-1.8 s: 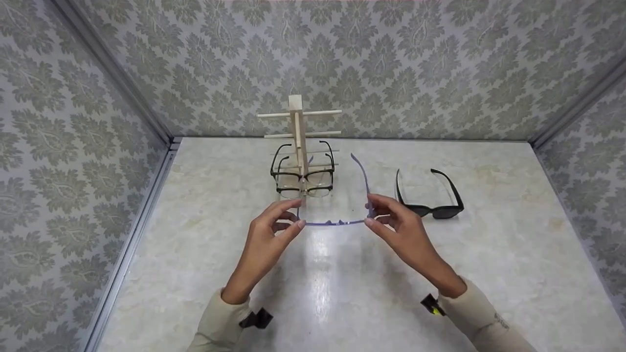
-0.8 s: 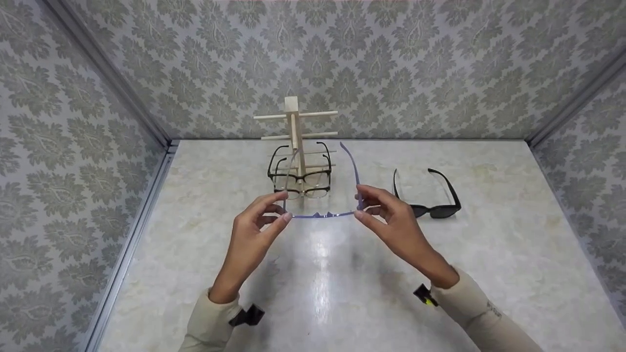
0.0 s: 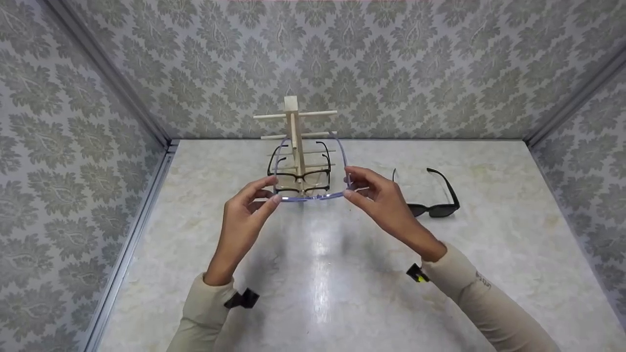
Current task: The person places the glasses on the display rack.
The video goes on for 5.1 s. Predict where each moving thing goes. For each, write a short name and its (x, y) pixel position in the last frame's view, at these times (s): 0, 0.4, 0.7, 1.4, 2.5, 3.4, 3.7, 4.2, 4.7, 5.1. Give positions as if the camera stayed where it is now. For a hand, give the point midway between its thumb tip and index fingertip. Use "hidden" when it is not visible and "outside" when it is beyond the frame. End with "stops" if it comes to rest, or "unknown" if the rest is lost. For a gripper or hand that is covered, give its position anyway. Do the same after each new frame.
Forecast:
purple-framed sunglasses: (313, 198) (309, 192) (306, 187) (302, 173) (297, 160) stops
left hand: (274, 185) (271, 179) (269, 174) (264, 158) (259, 148) (253, 157) (254, 173) (266, 189) (282, 194) (298, 196)
right hand: (339, 179) (334, 172) (333, 167) (327, 155) (320, 144) (332, 146) (344, 156) (371, 170) (384, 175) (399, 177)

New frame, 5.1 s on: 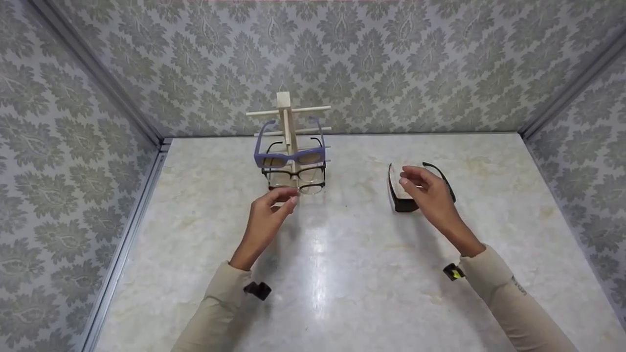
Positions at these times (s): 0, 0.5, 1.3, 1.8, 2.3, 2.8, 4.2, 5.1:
black sunglasses: (421, 203) (421, 203) (421, 203) (421, 203) (421, 203) (421, 203) (419, 202) (404, 205)
left hand: (293, 193) (316, 197) (337, 200) (348, 199) (363, 199) (374, 197) (393, 197) (376, 196)
right hand: (395, 172) (418, 177) (445, 185) (447, 190) (442, 190) (441, 190) (438, 194) (424, 195)

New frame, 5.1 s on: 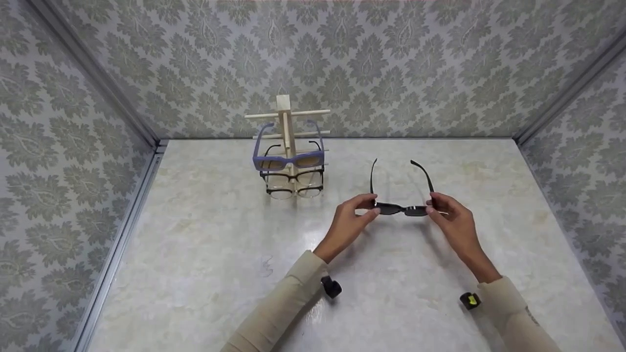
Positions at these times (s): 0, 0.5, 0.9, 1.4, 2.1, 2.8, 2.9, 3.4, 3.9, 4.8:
black sunglasses: (403, 209) (394, 214) (390, 216) (388, 217) (383, 213) (379, 204) (379, 202) (376, 192) (371, 180) (356, 157)
left hand: (374, 200) (364, 202) (359, 203) (358, 204) (350, 199) (345, 192) (344, 189) (341, 179) (334, 167) (314, 143)
right hand: (421, 199) (414, 202) (411, 203) (409, 204) (406, 200) (404, 192) (405, 190) (405, 179) (401, 166) (389, 141)

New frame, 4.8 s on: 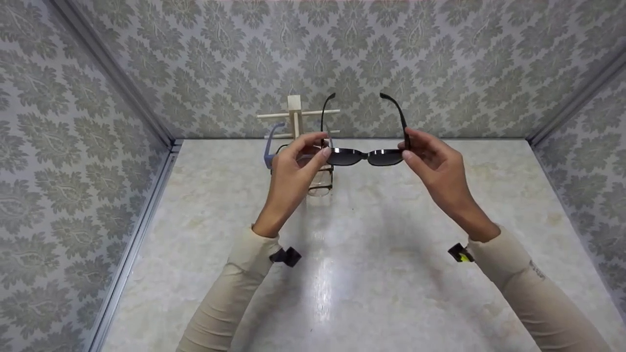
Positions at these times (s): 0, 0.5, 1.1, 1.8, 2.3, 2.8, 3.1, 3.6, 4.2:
black sunglasses: (365, 155) (353, 149) (332, 142) (311, 136) (303, 133) (298, 136) stops
left hand: (324, 141) (309, 137) (287, 129) (267, 123) (259, 120) (257, 122) (256, 125) (257, 126) (251, 144)
right hand: (398, 141) (387, 133) (366, 124) (344, 117) (337, 114) (331, 119) (329, 122) (329, 122) (370, 137)

